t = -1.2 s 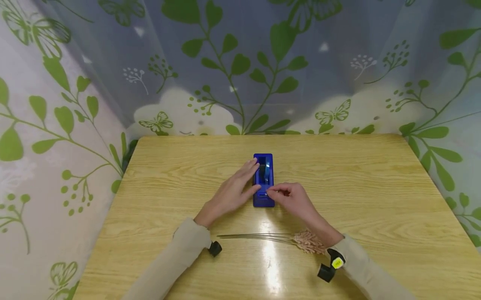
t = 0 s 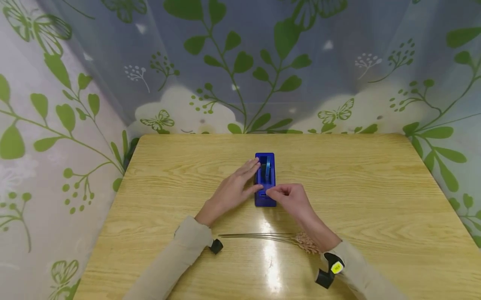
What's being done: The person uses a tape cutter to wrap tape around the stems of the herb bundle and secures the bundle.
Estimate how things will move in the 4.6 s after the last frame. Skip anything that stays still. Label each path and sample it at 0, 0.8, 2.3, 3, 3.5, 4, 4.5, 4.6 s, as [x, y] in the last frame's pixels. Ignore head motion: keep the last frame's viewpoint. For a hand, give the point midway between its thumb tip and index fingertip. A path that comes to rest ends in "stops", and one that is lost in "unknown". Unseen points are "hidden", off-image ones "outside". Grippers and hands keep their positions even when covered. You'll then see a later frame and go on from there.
right hand: [266, 191] [267, 200] [269, 219] [267, 228] stops

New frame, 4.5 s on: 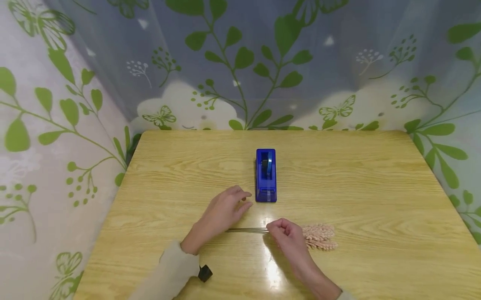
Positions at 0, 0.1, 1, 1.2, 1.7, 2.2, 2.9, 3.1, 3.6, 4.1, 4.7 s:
bundle of pink dried flower stems: [313, 236] [313, 236] [313, 236] [313, 236] [313, 235] [312, 227] [314, 222] [315, 221] stops
left hand: [251, 198] [253, 208] [254, 229] [254, 230] [254, 227] [258, 223] [263, 219] [264, 219] stops

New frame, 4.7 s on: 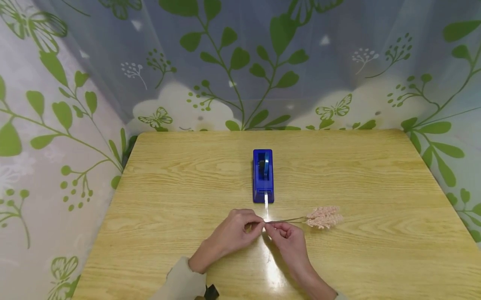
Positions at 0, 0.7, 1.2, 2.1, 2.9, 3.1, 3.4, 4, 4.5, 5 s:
bundle of pink dried flower stems: [313, 218] [315, 220] [315, 221] [315, 223] [322, 224] [323, 224] [323, 223] [320, 218] [321, 215] [323, 220]
right hand: [265, 222] [266, 220] [264, 222] [262, 234] [271, 220] stops

